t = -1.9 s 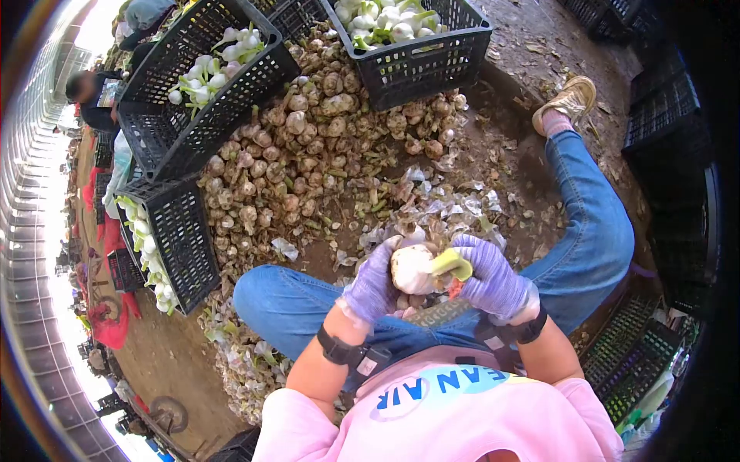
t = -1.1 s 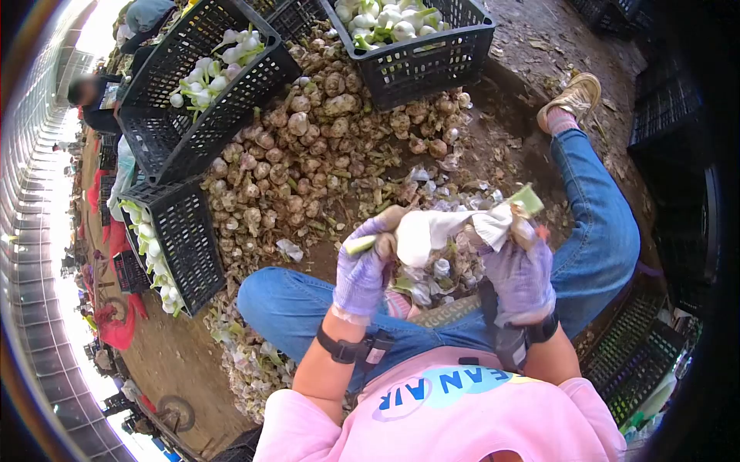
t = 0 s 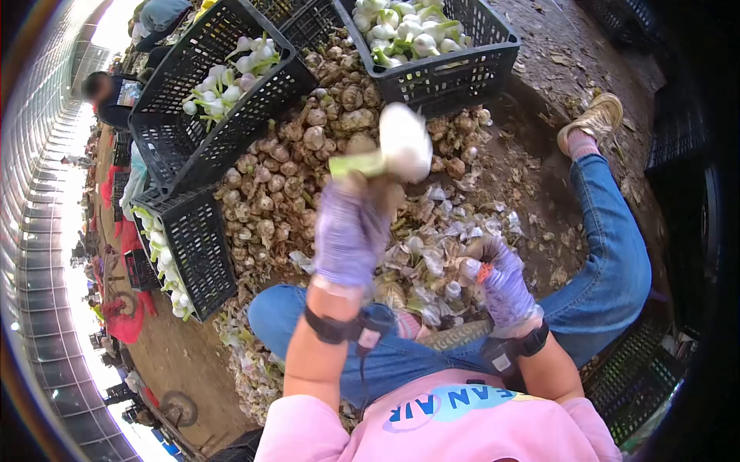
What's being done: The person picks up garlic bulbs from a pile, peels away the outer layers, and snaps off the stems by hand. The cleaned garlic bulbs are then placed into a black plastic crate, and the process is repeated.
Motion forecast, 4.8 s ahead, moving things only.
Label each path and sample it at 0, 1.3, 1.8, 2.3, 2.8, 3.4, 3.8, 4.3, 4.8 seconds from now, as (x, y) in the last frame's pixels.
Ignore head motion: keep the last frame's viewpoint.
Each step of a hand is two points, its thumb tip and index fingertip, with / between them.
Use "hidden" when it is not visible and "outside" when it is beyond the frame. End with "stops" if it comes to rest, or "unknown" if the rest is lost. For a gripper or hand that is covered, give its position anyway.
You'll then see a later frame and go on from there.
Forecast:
garlic bulb: hidden (431, 289) (421, 312) (435, 303) (425, 292) (425, 290) (400, 300) (416, 312) (383, 232)
left hand: (346, 175)/(366, 153) (443, 314)/(423, 275) (408, 332)/(419, 288) (424, 298)/(433, 273) (433, 310)/(431, 263) (413, 311)/(435, 267) (375, 277)/(399, 265) (409, 269)/(423, 274) (353, 209)/(375, 211)
right hand: (465, 263)/(470, 258) (456, 280)/(449, 258) (454, 313)/(449, 297) (493, 295)/(447, 276) (506, 300)/(455, 280) (503, 286)/(474, 264) (559, 247)/(531, 227) (453, 305)/(444, 284) (443, 296)/(433, 285)

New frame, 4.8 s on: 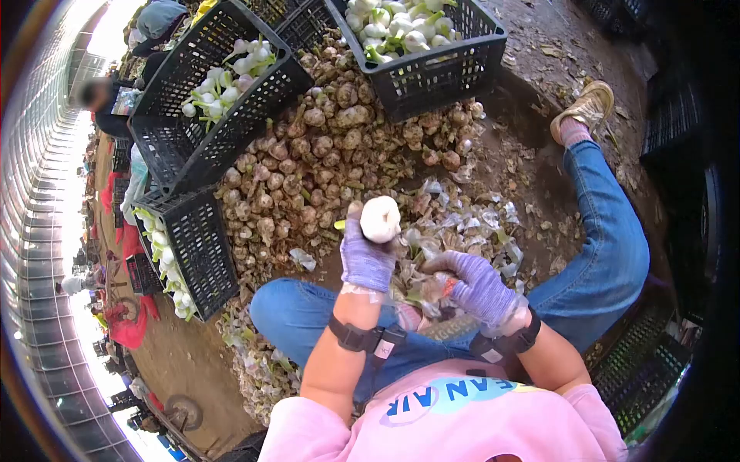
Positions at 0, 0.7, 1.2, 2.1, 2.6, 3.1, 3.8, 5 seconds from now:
garlic bulb: hidden (349, 138) (421, 225) (427, 270) (415, 274) (397, 252) (410, 235) hidden
left hand: (349, 197)/(370, 199) (360, 136)/(341, 134) (433, 255)/(411, 197) (410, 264)/(435, 250) (402, 272)/(427, 241) (371, 235)/(394, 227) (381, 220)/(403, 212) (452, 161)/(445, 157)
right hand: (440, 279)/(429, 270) (450, 234)/(441, 226) (456, 232)/(444, 213) (455, 278)/(447, 254) (502, 247)/(469, 240) (508, 251)/(495, 214) (445, 260)/(441, 233) (477, 226)/(485, 209)

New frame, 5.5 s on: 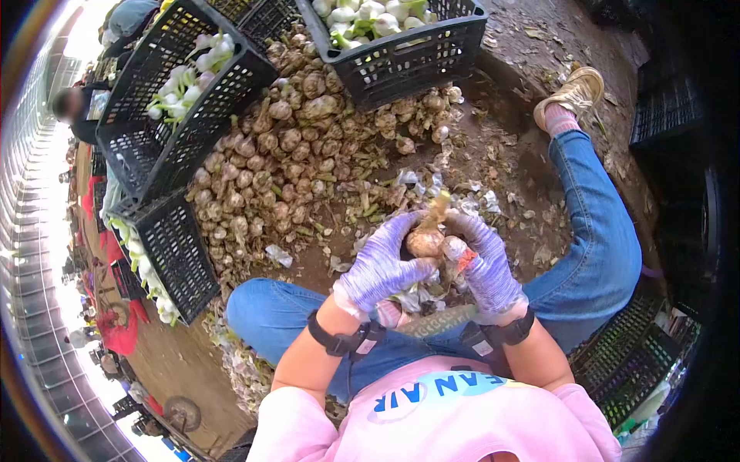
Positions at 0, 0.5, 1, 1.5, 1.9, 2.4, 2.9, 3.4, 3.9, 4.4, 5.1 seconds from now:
garlic bulb: (424, 241) (412, 280) (415, 266) (409, 271) (405, 247) (411, 240) hidden hidden hidden hidden hidden
garlic bulb: (405, 144) (405, 144) (405, 144) (405, 144) (405, 144) (405, 144) (405, 144) (430, 159) (431, 264) (416, 279) (415, 278)
left hand: (439, 271)/(429, 220) (411, 314)/(411, 265) (416, 291)/(404, 243) (411, 279)/(418, 250) (395, 256)/(390, 234) (395, 233)/(402, 213) (403, 146)/(391, 141) (430, 151)/(425, 148) (438, 290)/(428, 241) (427, 311)/(416, 256) (405, 294)/(426, 253)
right hand: (448, 243)/(445, 218) (430, 279)/(423, 269) (442, 272)/(434, 258) (477, 257)/(441, 252) (514, 226)/(494, 209) (432, 262)/(430, 239) (456, 219)/(454, 214) (467, 214)/(468, 199) (451, 259)/(444, 247) (449, 276)/(434, 268) (449, 273)/(442, 252)

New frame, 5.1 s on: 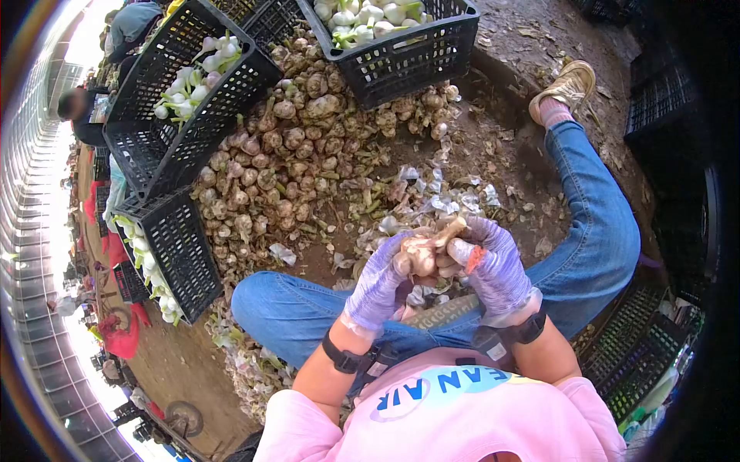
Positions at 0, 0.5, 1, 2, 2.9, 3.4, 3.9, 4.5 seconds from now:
garlic bulb: (419, 255) (424, 252) (424, 254) (422, 252) (232, 383) (246, 400) outside hidden
left hand: (410, 267)/(428, 233) (440, 282)/(417, 226) (438, 279)/(419, 231) (398, 239)/(418, 227) (210, 382)/(215, 363) (243, 404)/(243, 395) outside unknown
right hand: (451, 246)/(444, 229) (449, 248)/(440, 227) (446, 255)/(433, 233) (446, 254)/(439, 236) (408, 322)/(376, 278) (418, 215)/(417, 217) (399, 231)/(398, 230) (424, 247)/(426, 241)

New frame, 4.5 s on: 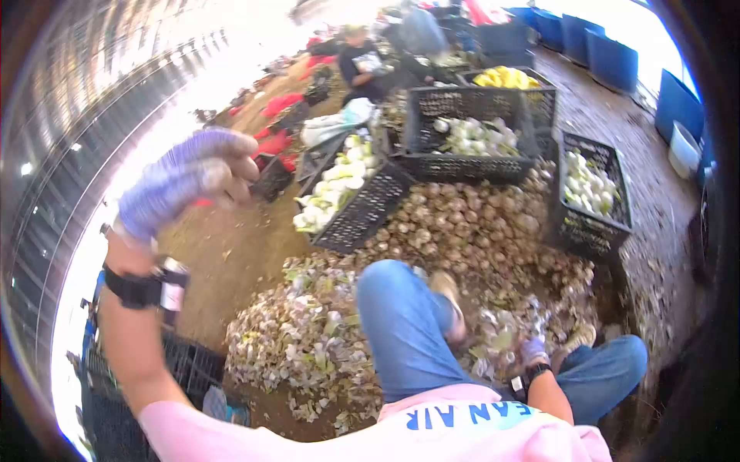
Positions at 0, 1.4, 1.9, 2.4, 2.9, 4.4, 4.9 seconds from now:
garlic bulb: hidden hidden (530, 306) (505, 306) (500, 302) (505, 297) (499, 308)
left hand: (219, 170)/(248, 150) (502, 350)/(511, 343) (485, 337)/(482, 330) (501, 323)/(507, 286) (503, 324)/(497, 287) (504, 303)/(504, 287) (495, 296)/(503, 292)
right hand: (517, 340)/(518, 340) (560, 312)/(570, 312) (532, 302)/(534, 300) (513, 304)/(517, 294) (519, 304)/(515, 295) (518, 308)/(520, 297) (510, 318)/(511, 309)

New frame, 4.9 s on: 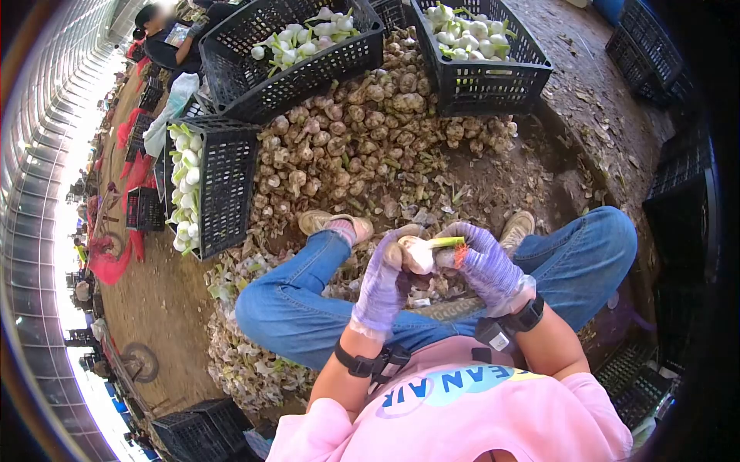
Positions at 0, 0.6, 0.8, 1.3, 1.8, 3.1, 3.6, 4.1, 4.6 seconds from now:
garlic bulb: (415, 254) (416, 245) (426, 250) (431, 260) (426, 263) (427, 261) (426, 255) (426, 251) (389, 224)
left hand: (397, 253)/(410, 226) (419, 245)/(415, 223) (447, 268)/(423, 225) (445, 275)/(426, 236) (441, 282)/(422, 240) (429, 288)/(421, 237) (418, 273)/(420, 236) (413, 264)/(416, 242) (369, 228)/(372, 209)
right hand: (438, 258)/(434, 241) (494, 217)/(474, 214) (446, 258)/(443, 233) (453, 239)/(447, 232) (442, 262)/(435, 244) (453, 243)/(450, 243) (447, 253)/(446, 226) (450, 238)/(445, 234) (437, 249)/(438, 209)

